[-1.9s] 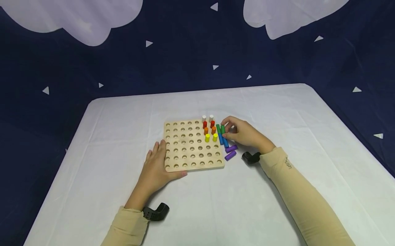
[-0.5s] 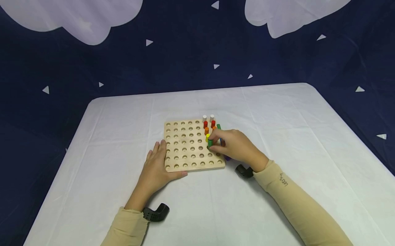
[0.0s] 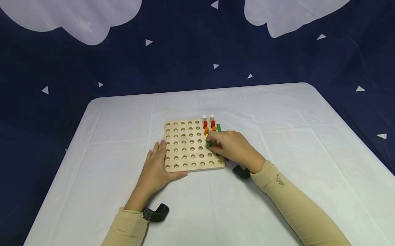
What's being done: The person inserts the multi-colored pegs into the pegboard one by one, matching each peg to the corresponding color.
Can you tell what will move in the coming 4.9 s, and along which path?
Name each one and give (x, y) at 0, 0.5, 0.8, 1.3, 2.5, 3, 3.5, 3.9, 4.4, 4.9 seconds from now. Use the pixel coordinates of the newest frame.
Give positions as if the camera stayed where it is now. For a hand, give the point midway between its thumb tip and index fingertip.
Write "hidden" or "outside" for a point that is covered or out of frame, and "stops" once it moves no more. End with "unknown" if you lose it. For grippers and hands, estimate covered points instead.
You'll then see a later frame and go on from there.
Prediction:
green peg: (218, 128) (218, 128) (218, 128) (220, 128) (221, 136) (216, 143) stops
blue peg: (226, 143) (226, 143) (226, 143) (226, 143) (226, 143) (226, 143) (226, 143) (227, 140) (227, 137) (226, 133)
right hand: (210, 148) (217, 132) (221, 124) (219, 129) (220, 139) (217, 146) (223, 140) (225, 140) (225, 140) (225, 136)

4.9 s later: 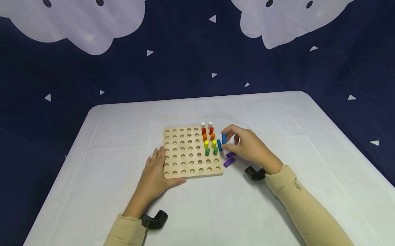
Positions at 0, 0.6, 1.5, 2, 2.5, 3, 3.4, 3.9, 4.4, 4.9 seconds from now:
blue peg: (224, 139) (211, 152) (209, 160) stops
blue peg: (220, 145) (220, 145) (220, 145) (220, 144) (220, 144) (220, 145) (220, 145) (222, 147) (217, 158) (217, 159)
right hand: (223, 142) (210, 155) (211, 163) (216, 148) (219, 144) (220, 147) (219, 146) (221, 150) (217, 161) (232, 150)

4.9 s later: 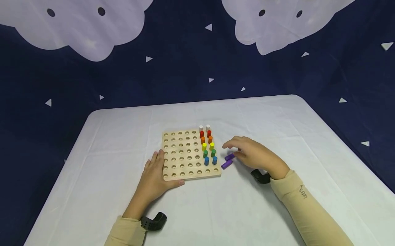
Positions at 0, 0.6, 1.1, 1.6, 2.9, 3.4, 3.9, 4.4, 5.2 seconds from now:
purple peg: (230, 156) (230, 156) (232, 154) (224, 153) (208, 170) stops
purple peg: (227, 164) (227, 164) (227, 164) (227, 164) (227, 164) (227, 164) (231, 164) (229, 162) (219, 164)
right hand: (229, 152) (229, 157) (230, 157) (223, 156) (208, 175) (228, 159) (227, 168) (225, 166) (217, 168)

